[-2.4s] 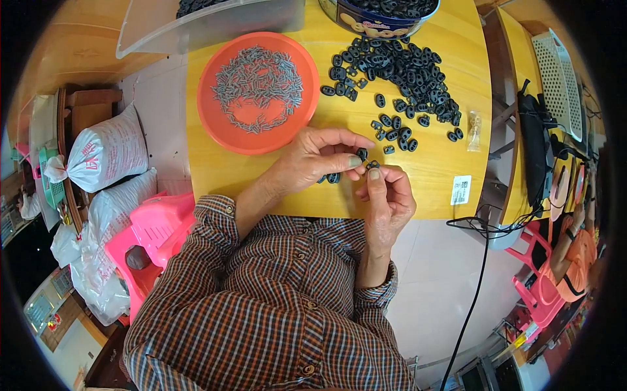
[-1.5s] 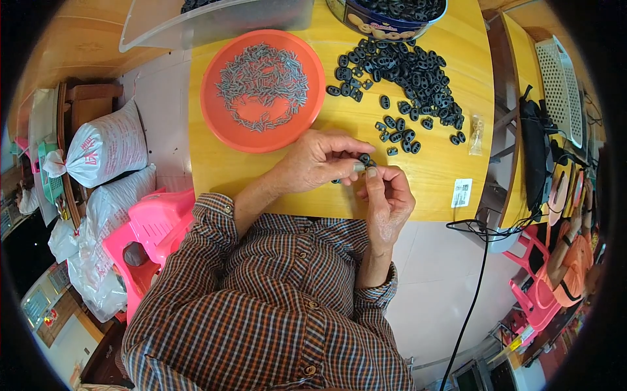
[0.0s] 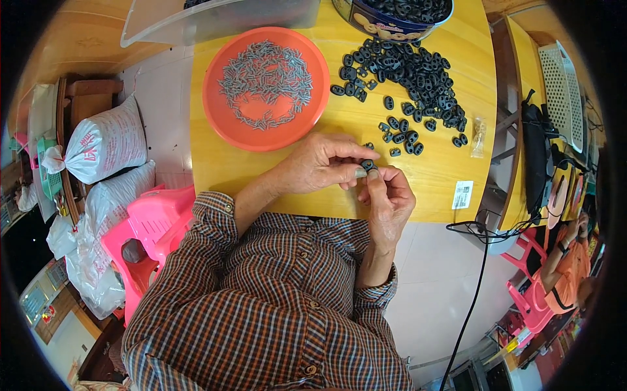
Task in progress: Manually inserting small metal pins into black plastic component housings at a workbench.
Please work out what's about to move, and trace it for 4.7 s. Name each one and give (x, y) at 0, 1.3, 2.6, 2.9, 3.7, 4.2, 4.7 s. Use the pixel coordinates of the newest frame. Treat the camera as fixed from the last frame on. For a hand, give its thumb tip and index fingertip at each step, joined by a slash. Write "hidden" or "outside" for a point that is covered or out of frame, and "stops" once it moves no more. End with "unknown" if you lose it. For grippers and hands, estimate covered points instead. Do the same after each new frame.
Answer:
left hand: (358, 173)/(376, 158) (355, 171)/(373, 159) (360, 171)/(376, 157) (359, 172)/(376, 158) (353, 178)/(370, 170) (354, 176)/(369, 169) (360, 177)/(374, 160)

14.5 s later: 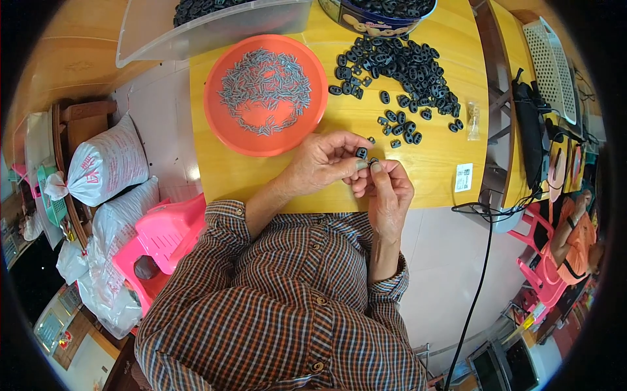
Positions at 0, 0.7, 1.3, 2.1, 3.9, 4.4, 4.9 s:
small black plastic insert with metal pin: (373, 160) (377, 161) (389, 160) (389, 158) (377, 162) stops
left hand: (358, 161)/(369, 145) (357, 156)/(369, 145) (360, 164)/(368, 150) (360, 162)/(373, 146) (361, 167)/(377, 150) stops
right hand: (381, 164)/(374, 168) (383, 165)/(376, 168) (395, 165)/(388, 167) (394, 163)/(387, 164) (383, 165)/(381, 172) stops

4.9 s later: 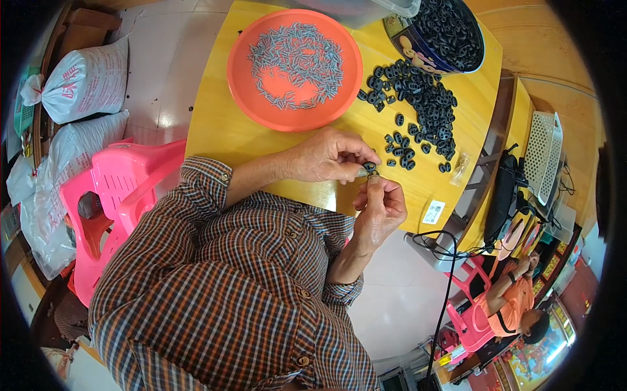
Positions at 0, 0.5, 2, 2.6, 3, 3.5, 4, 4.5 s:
black oval plastic housing: (369, 166) (369, 168) (368, 171) (364, 174) (361, 180) (357, 183) (355, 183) (367, 173)
left hand: (357, 173)/(375, 164) (357, 174)/(375, 166) (360, 180)/(376, 168) (355, 179)/(374, 170) (354, 182)/(375, 177) (350, 182)/(370, 183) (349, 182)/(367, 184) (359, 180)/(379, 170)
right hand: (378, 177)/(373, 183) (378, 177)/(371, 182) (378, 181)/(370, 182) (373, 184)/(367, 185) (368, 187)/(364, 186) (363, 188)/(361, 188) (360, 187)/(358, 190) (373, 180)/(365, 183)

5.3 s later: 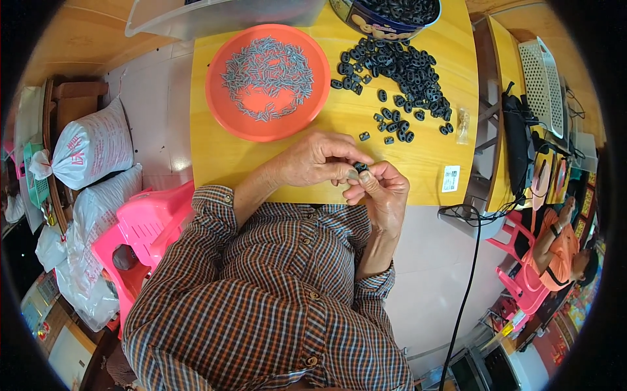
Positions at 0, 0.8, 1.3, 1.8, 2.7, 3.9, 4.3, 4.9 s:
black oval plastic housing: (360, 167) (365, 153) (364, 138) (359, 135) stops
left hand: (351, 172)/(367, 163) (358, 162)/(371, 146) (358, 144)/(371, 127) (349, 137)/(366, 124) (343, 131)/(362, 119) stops
right hand: (368, 169)/(364, 174) (373, 160)/(368, 161) (374, 149)/(362, 155) (366, 146)/(356, 152) (363, 150)/(353, 150) (362, 150)/(354, 154) stops

